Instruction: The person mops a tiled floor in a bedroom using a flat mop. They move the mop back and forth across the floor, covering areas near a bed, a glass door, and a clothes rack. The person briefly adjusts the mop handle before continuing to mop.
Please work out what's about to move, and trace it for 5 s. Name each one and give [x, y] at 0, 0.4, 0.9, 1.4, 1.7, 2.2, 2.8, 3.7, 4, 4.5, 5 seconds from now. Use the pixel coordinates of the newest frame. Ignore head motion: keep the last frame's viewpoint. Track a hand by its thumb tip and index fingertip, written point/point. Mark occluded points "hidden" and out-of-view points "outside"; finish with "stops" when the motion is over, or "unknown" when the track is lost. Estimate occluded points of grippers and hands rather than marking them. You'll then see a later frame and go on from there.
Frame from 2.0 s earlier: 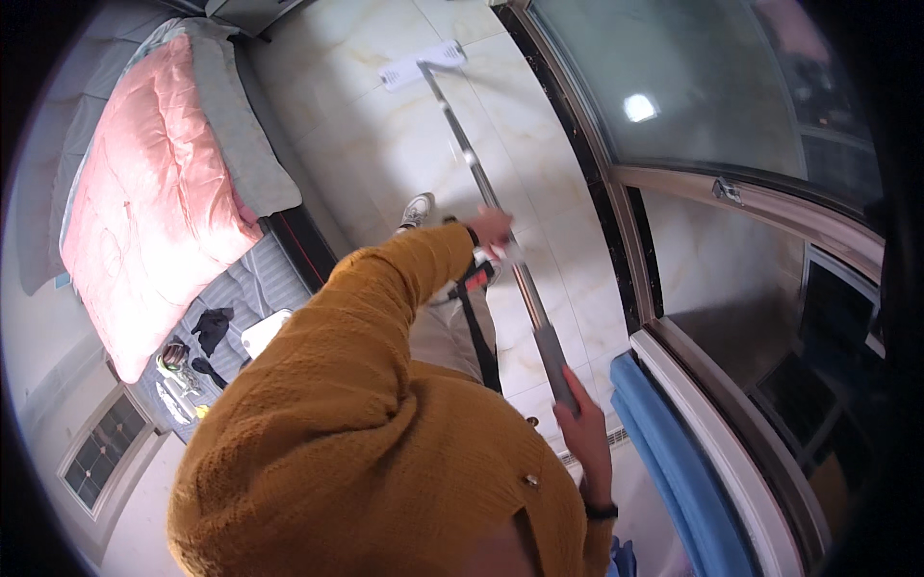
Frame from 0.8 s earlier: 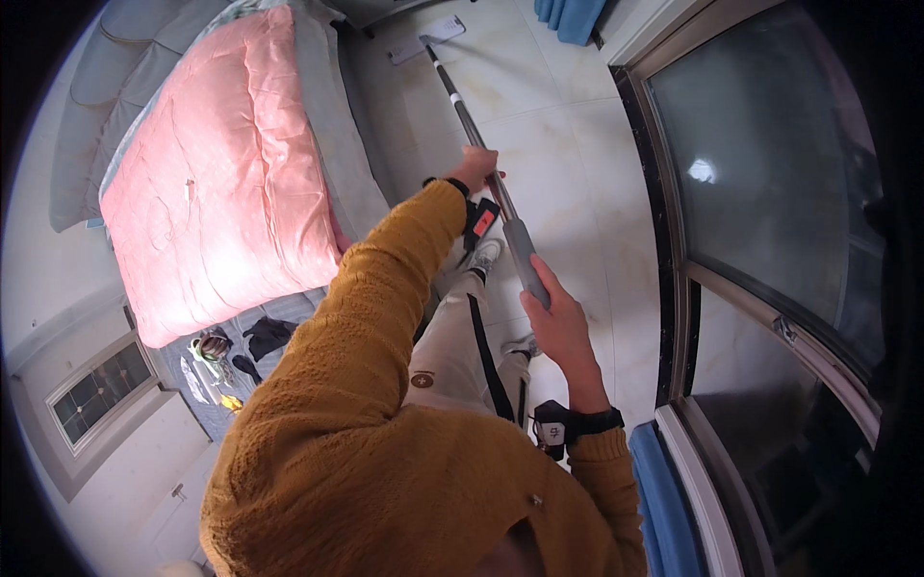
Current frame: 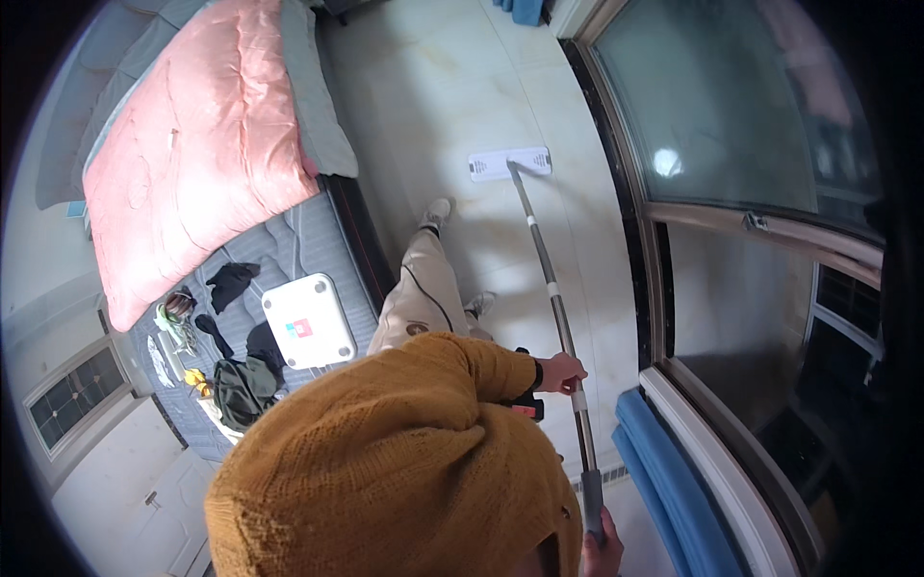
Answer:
flat mop with metal pole: [559, 310] [461, 161] [383, 96] [504, 284] [498, 268] [369, 108] [445, 231] [400, 151] [402, 169] [507, 342] [475, 280]
left hand: [588, 372]/[581, 376] [492, 195]/[491, 197] [413, 154]/[411, 144] [546, 357]/[530, 373] [527, 322]/[525, 322] [386, 131]/[389, 135] [463, 300]/[464, 282] [405, 154]/[406, 162] [404, 179]/[406, 186] [527, 380]/[519, 385] [475, 302]/[471, 290]
right hand: [585, 537]/[596, 518] [521, 355]/[532, 322] [423, 208]/[433, 178] [555, 519]/[567, 507] [550, 497]/[561, 473] [399, 199]/[406, 170] [518, 408]/[524, 374] [428, 265]/[437, 228] [441, 290]/[448, 251] [568, 508]/[576, 481] [529, 427]/[536, 394]

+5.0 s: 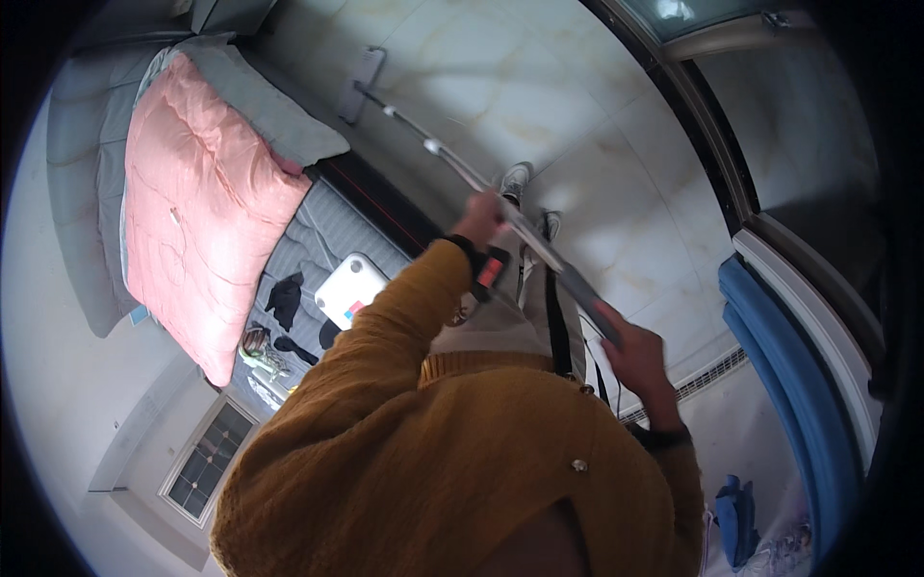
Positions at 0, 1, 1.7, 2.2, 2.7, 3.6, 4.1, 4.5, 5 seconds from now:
flat mop with metal pole: [491, 195] [643, 337] [521, 206] [645, 337] [635, 320] [667, 328] [626, 225] [585, 156] [690, 335]
left hand: [510, 218]/[501, 206] [645, 331]/[646, 341] [484, 156]/[489, 167] [640, 331]/[636, 343] [640, 326]/[641, 332] [686, 366]/[675, 376] [640, 259]/[640, 251] [585, 152]/[585, 153] [694, 384]/[687, 390]
right hand: [605, 344]/[602, 303] [704, 479]/[711, 458] [591, 334]/[596, 295] [681, 481]/[693, 457] [676, 469]/[694, 446] [696, 510]/[707, 487] [696, 418]/[708, 388] [662, 321]/[669, 287] [694, 503]/[701, 487]

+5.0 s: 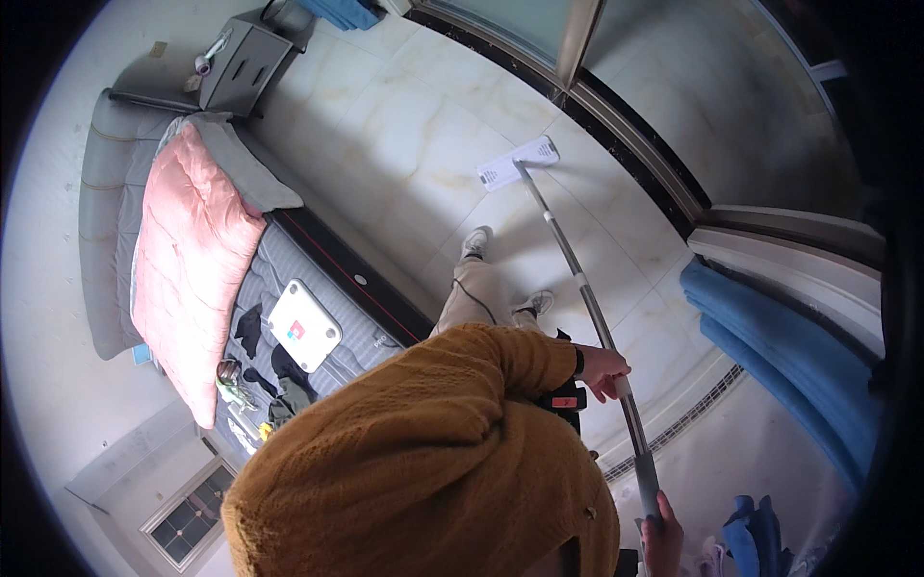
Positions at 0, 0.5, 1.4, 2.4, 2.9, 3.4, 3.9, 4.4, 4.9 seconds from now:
flat mop with metal pole: [595, 312] [554, 208] [603, 252] [624, 219] [640, 297] [656, 231] [673, 281] [659, 282] [618, 289]
left hand: [630, 375]/[624, 386] [570, 252]/[574, 245] [611, 291]/[602, 305] [609, 244]/[608, 252] [629, 334]/[621, 344] [634, 251]/[628, 257] [629, 321]/[630, 313] [639, 312]/[620, 316] [592, 320]/[578, 326]
right hand: [650, 519]/[659, 498] [651, 401]/[660, 363] [643, 447]/[659, 420] [683, 398]/[693, 370] [632, 523]/[641, 506] [632, 421]/[648, 400] [625, 442]/[632, 428] [588, 467]/[597, 447] [556, 500]/[577, 477]

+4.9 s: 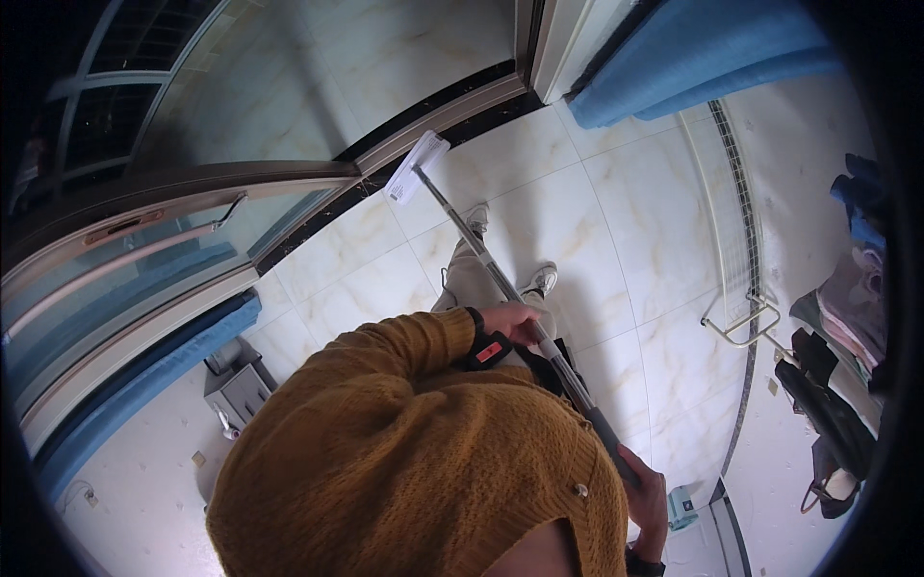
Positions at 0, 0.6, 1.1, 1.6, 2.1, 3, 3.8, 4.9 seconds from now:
flat mop with metal pole: [511, 296] [591, 307] [578, 291] [624, 345] [597, 329] [498, 300] [495, 345] [639, 386]
left hand: [541, 313]/[539, 330] [620, 350]/[607, 368] [596, 304]/[592, 316] [638, 370]/[629, 381] [608, 329]/[610, 326] [488, 225]/[485, 227] [479, 260]/[488, 266] [601, 296]/[599, 302]
right hand: [617, 482]/[625, 448] [633, 525]/[644, 499] [635, 498]/[646, 468] [653, 538]/[665, 512] [674, 494]/[682, 464] [548, 491]/[561, 485] [582, 556]/[600, 543] [705, 543]/[717, 535]

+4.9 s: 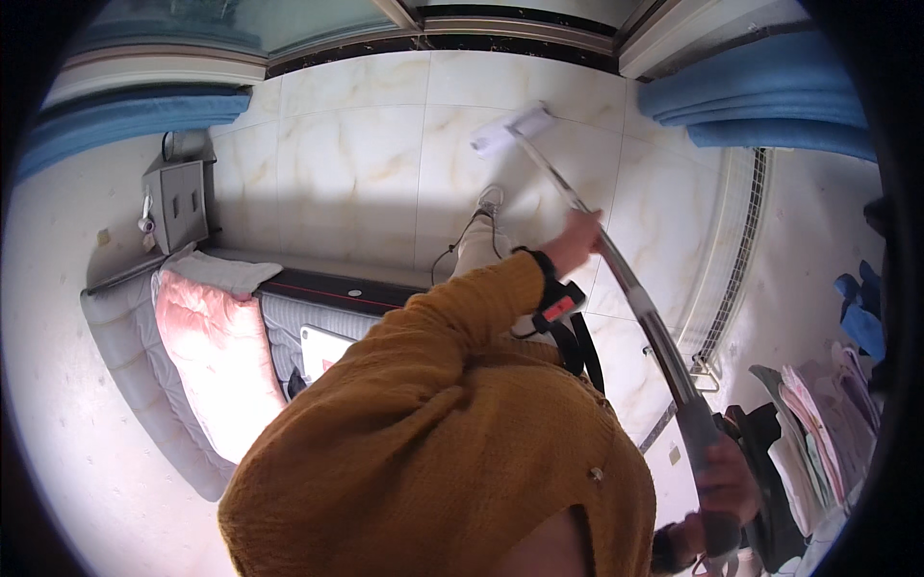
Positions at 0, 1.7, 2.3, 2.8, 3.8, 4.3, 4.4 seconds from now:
flat mop with metal pole: [630, 286] [485, 243] [666, 313] [505, 280] [655, 289] [444, 273] [433, 276]
left hand: [603, 211]/[597, 218] [445, 202]/[452, 205] [637, 252]/[628, 257] [459, 222]/[463, 226] [614, 222]/[616, 232] [419, 238]/[422, 243] [407, 236]/[410, 239]
right hand: [681, 519]/[703, 507] [591, 381]/[604, 352] [738, 501]/[755, 489] [615, 434]/[627, 405] [764, 492]/[783, 456] [524, 372]/[528, 346] [498, 369]/[493, 346]

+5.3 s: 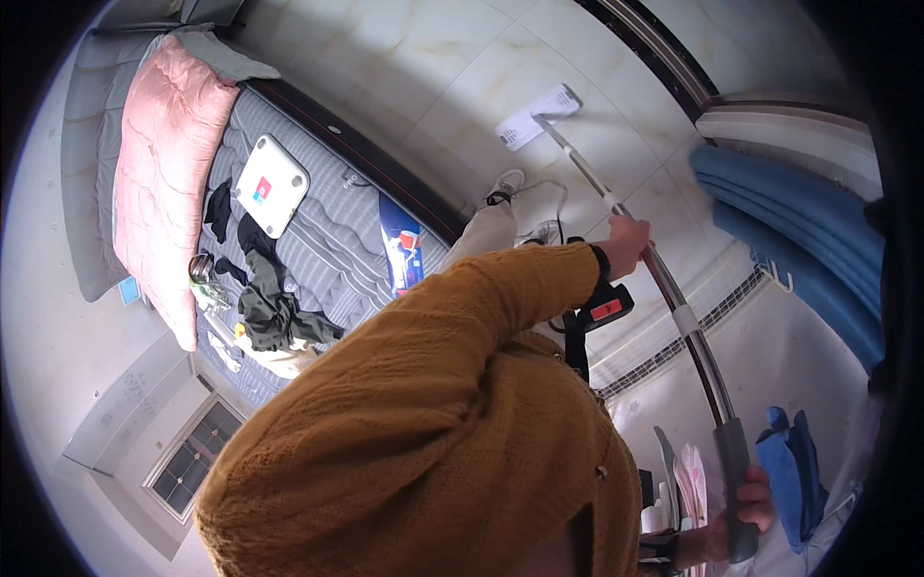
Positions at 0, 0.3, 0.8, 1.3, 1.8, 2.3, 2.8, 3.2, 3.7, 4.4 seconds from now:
flat mop with metal pole: [670, 291] [542, 201] [532, 214] [687, 316] [526, 224] [650, 312] [689, 342] [574, 279] [701, 348] [650, 244]
left hand: [642, 221]/[635, 228] [497, 139]/[500, 147] [495, 196]/[496, 186] [659, 251]/[649, 251] [477, 170]/[473, 170] [595, 240]/[591, 243] [657, 273]/[639, 267] [532, 222]/[532, 222] [666, 281]/[663, 284] [636, 170]/[628, 173]
right hand: [715, 534]/[740, 514] [635, 393]/[662, 368] [632, 355]/[646, 334] [735, 509]/[755, 490] [614, 361]/[627, 342] [723, 461]/[734, 449] [742, 502]/[758, 484] [667, 412]/[678, 393] [754, 491]/[769, 482] [663, 415]/[682, 400]

